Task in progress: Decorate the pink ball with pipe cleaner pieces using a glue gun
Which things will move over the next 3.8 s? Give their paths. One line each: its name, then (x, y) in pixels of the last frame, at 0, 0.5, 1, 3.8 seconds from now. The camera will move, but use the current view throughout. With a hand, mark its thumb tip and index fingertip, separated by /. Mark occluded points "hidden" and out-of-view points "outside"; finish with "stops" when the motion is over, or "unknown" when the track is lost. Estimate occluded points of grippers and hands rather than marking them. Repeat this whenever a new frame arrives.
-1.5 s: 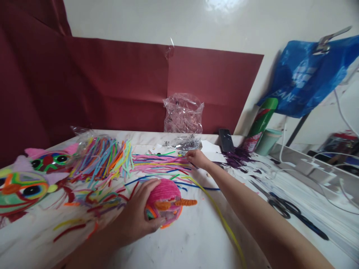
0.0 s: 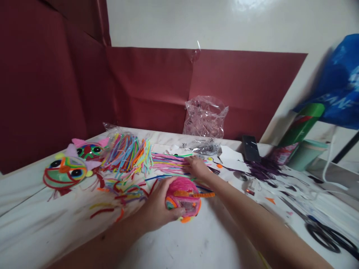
bunch of long multicolored pipe cleaners: hidden (178, 160) (171, 163) (186, 164)

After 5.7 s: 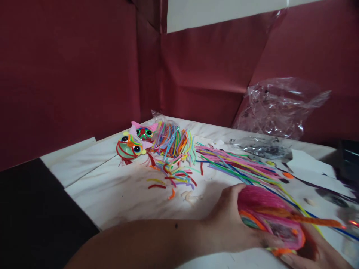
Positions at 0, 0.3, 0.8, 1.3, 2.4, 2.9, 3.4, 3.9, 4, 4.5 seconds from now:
pink decorated ball with orange ears: (271, 218) (276, 222) (274, 221) (274, 219) (271, 213) (269, 211) (270, 216) stops
left hand: (291, 257)/(247, 187) (297, 267)/(255, 191) (297, 263)/(258, 191) (292, 255)/(254, 189) (272, 219)/(253, 184) (284, 235)/(251, 184) (283, 251)/(250, 186) (292, 258)/(251, 185) (290, 255)/(251, 185) (287, 254)/(252, 186)
right hand: (277, 246)/(273, 218) (283, 249)/(276, 205) (280, 246)/(274, 203) (275, 237)/(272, 204) (289, 245)/(269, 192) (283, 241)/(268, 196) (276, 235)/(271, 200) (274, 236)/(272, 203) (274, 236)/(271, 205) (275, 235)/(274, 199)

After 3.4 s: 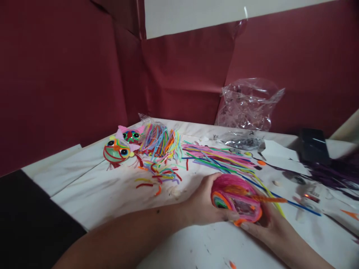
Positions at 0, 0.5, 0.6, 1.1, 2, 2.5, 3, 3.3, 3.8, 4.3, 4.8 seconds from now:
pink decorated ball with orange ears: (237, 199) (235, 200) (235, 201) (235, 200) (235, 201) (235, 200) (235, 200) (236, 200) (240, 194) (248, 195) (254, 199)
left hand: (242, 224)/(223, 175) (247, 228)/(223, 175) (246, 226)/(223, 175) (244, 226)/(223, 175) (244, 227)/(222, 174) (244, 228)/(223, 174) (242, 227)/(223, 174) (242, 226)/(222, 174) (240, 214)/(221, 173) (237, 209)/(218, 170) (236, 207)/(223, 172)
right hand: (239, 213)/(240, 185) (239, 214)/(241, 189) (239, 214)/(240, 190) (239, 213)/(243, 184) (239, 213)/(240, 186) (239, 213)/(241, 185) (239, 213)/(242, 185) (239, 213)/(241, 185) (242, 217)/(240, 178) (247, 217)/(241, 174) (249, 218)/(243, 175)

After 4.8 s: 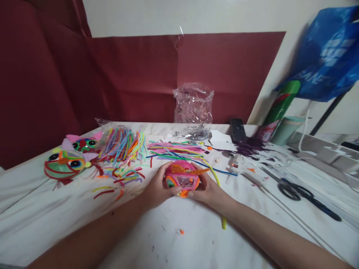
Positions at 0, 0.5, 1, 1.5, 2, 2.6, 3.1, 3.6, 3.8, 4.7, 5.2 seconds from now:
pink decorated ball with orange ears: (182, 178) (180, 182) (182, 183) (183, 184) (199, 194) (199, 194) (213, 190) (191, 177) (190, 175) stops
short pale green pipe cleaner piece: hidden hidden hidden hidden (142, 180) (178, 193) (210, 204) hidden hidden (191, 170) (187, 173)
left hand: (182, 188)/(175, 163) (174, 174)/(171, 160) (122, 149)/(122, 152) (147, 162)/(147, 158) (146, 178)/(146, 176) (184, 229)/(187, 236) (200, 197)/(208, 182) (185, 174)/(185, 162) (184, 173)/(184, 161) (181, 175)/(178, 160) (181, 176)/(179, 161)
right hand: (187, 194)/(190, 162) (186, 189)/(188, 164) (187, 185)/(186, 172) (187, 187)/(187, 174) (213, 163)/(209, 158) (197, 228)/(195, 236) (219, 205)/(220, 215) (198, 176)/(197, 180) (194, 176)/(193, 180) (199, 175)/(195, 175) (196, 177)/(195, 181)

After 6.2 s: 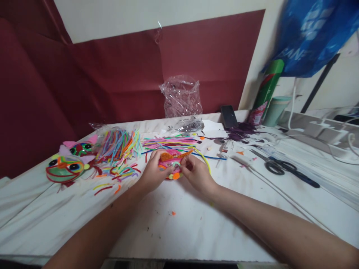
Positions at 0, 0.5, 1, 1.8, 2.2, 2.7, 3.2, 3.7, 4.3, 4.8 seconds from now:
right hand: (184, 167)/(184, 168) (182, 168)/(180, 169) (181, 167)/(180, 167) (182, 167)/(181, 168) (184, 163)/(183, 163) (186, 162)/(182, 166) (187, 162)/(178, 163) (183, 165)/(179, 165) (182, 166)/(182, 168) (181, 166)/(178, 168)

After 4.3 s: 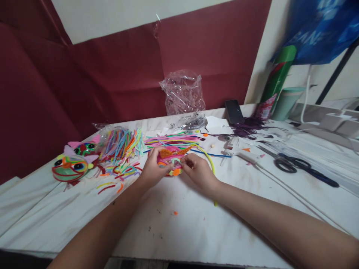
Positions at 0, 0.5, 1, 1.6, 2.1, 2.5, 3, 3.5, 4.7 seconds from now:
short pale green pipe cleaner piece: (176, 161) (175, 160) (176, 160) (175, 163) (175, 169) (173, 172) (174, 171) (174, 168) (171, 171)
left hand: (171, 164)/(166, 151) (170, 163)/(166, 150) (170, 164)/(166, 151) (171, 164)/(167, 150) (171, 167)/(171, 174) (174, 172)/(166, 177) (176, 173)/(170, 178) (173, 166)/(171, 174) (172, 169)/(167, 177)
right hand: (184, 165)/(183, 167) (183, 165)/(179, 166) (184, 163)/(180, 164) (182, 165)/(182, 167) (183, 168)/(179, 170) (178, 172)/(180, 179) (179, 171)/(181, 179) (177, 172)/(178, 177) (177, 171)/(175, 173)

